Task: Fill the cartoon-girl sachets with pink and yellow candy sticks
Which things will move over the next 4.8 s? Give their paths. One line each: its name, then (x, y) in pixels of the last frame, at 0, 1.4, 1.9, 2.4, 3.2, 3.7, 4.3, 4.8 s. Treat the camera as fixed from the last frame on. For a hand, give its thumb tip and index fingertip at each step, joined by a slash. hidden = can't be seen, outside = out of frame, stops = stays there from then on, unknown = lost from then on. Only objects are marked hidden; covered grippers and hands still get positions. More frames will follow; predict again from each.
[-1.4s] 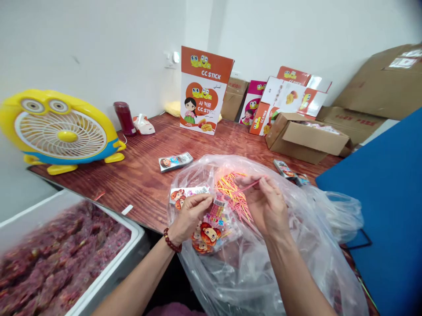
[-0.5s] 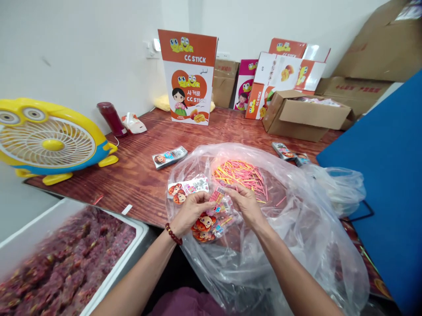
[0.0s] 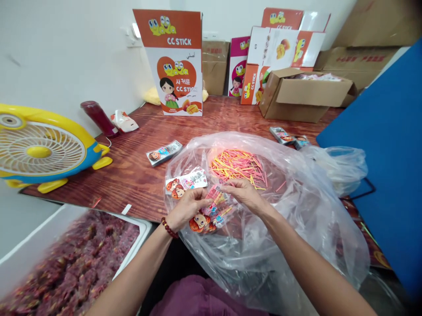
cartoon-girl sachet: (186, 183) (186, 183) (192, 182) (187, 184) (191, 189) (192, 190) (191, 191) (191, 193)
left hand: (216, 201)/(209, 206) (192, 180)/(192, 176) (193, 177)/(194, 174) (196, 174)/(193, 174) (196, 178)/(194, 173) (197, 178)/(194, 175) stops
right hand: (220, 187)/(233, 195) (252, 169)/(251, 171) (248, 169)/(245, 169) (253, 168)/(256, 172) (259, 176)/(260, 175) (258, 180)/(257, 178) (252, 179)/(256, 181) (262, 174)/(261, 175)

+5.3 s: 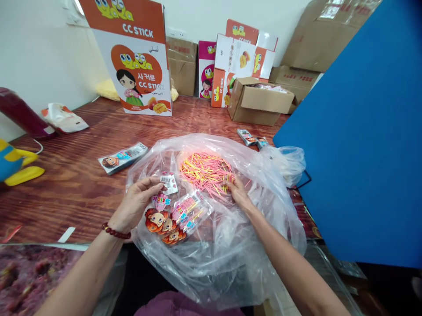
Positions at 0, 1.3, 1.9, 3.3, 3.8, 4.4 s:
cartoon-girl sachet: (161, 204) (167, 228) (170, 221) (170, 219) (171, 212) (168, 208)
bunch of pink and yellow candy sticks: hidden (204, 175) (188, 188) (182, 200) (183, 203) (182, 206)
left hand: (165, 185)/(163, 184) (185, 204)/(184, 214) (185, 194)/(186, 200) (187, 208)/(186, 205) (172, 208)/(175, 199) (161, 186)/(162, 182)

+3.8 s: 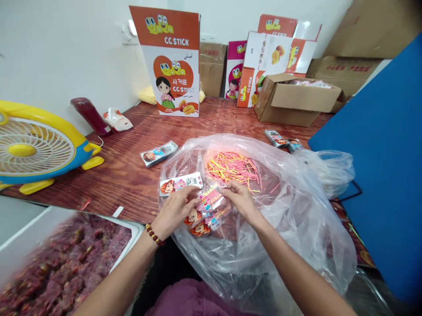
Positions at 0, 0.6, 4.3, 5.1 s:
cartoon-girl sachet: (181, 183) (181, 183) (216, 223) (216, 225)
left hand: (200, 203)/(202, 195) (189, 182)/(190, 178) (221, 205)/(219, 202) (221, 207)/(218, 205)
right hand: (219, 193)/(223, 198) (221, 202)/(228, 207) (254, 178)/(253, 179) (252, 179)/(251, 179)

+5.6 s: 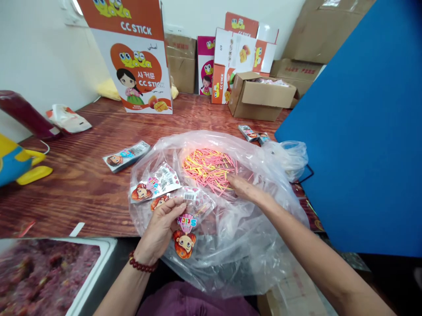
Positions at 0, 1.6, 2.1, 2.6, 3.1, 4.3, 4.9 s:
cartoon-girl sachet: (187, 225) (190, 225) (194, 226) (197, 221) (196, 219) (199, 216) (193, 210)
bunch of pink and yellow candy sticks: hidden (236, 167) (234, 176) (222, 182) (214, 187) (202, 203) (195, 201)
left hand: (189, 205)/(189, 203) (191, 208)/(191, 204) (198, 208)/(197, 205) (209, 205)/(202, 211) (208, 206)/(201, 216) (200, 196)/(203, 199) (194, 195)/(198, 193)
right hand: (230, 185)/(227, 186) (233, 166)/(232, 169) (231, 176)/(230, 176) (217, 184)/(216, 190) (215, 196)/(214, 201) (205, 188)/(197, 175) (209, 192)/(215, 195)

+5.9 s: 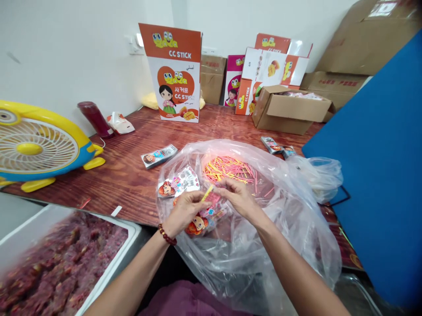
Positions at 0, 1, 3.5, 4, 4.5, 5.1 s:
cartoon-girl sachet: (206, 212) (190, 202) stops
cartoon-girl sachet: (178, 183) (178, 183) (201, 207) (200, 208) (200, 209) (209, 216)
bunch of pink and yellow candy sticks: hidden hidden (243, 184) (249, 175) (244, 178) (236, 185)
left hand: (214, 203)/(213, 202) (182, 181)/(182, 176) (204, 192)/(202, 193) (203, 193)/(202, 195) (205, 195)/(203, 197) (222, 200)/(217, 204)
right hand: (215, 190)/(217, 192) (241, 179)/(243, 184) (248, 190)/(245, 190) (246, 177)/(245, 180) unknown

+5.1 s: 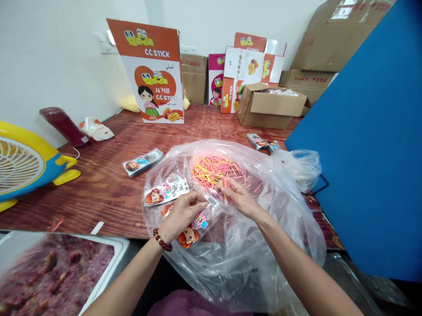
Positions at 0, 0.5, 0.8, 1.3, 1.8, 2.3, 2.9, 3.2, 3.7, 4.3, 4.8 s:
cartoon-girl sachet: (200, 221) (205, 224) (209, 226) (209, 225) (211, 220) (226, 212) (226, 209) (222, 209) stops
bunch of pink and yellow candy sticks: (225, 186) (227, 188) (244, 184) (237, 185) (233, 184) (235, 192) (229, 199) (224, 200) stops
left hand: (212, 203)/(208, 207) (215, 207)/(211, 218) (215, 209)/(212, 220) (213, 208)/(211, 220) (216, 205)/(218, 212) (230, 198)/(229, 200) (226, 194)/(228, 200) (223, 194)/(225, 200) (221, 188)/(225, 187) (229, 201)/(225, 202) (226, 199)/(223, 205)
right hand: (221, 188)/(222, 191) (224, 193)/(226, 196) (243, 179)/(242, 176) (237, 179)/(236, 178) (230, 180)/(226, 181) (240, 180)/(229, 179) (233, 179)/(225, 178) (240, 172)/(231, 173) (238, 187)/(236, 186) (230, 196)/(229, 192) (224, 196)/(230, 201)

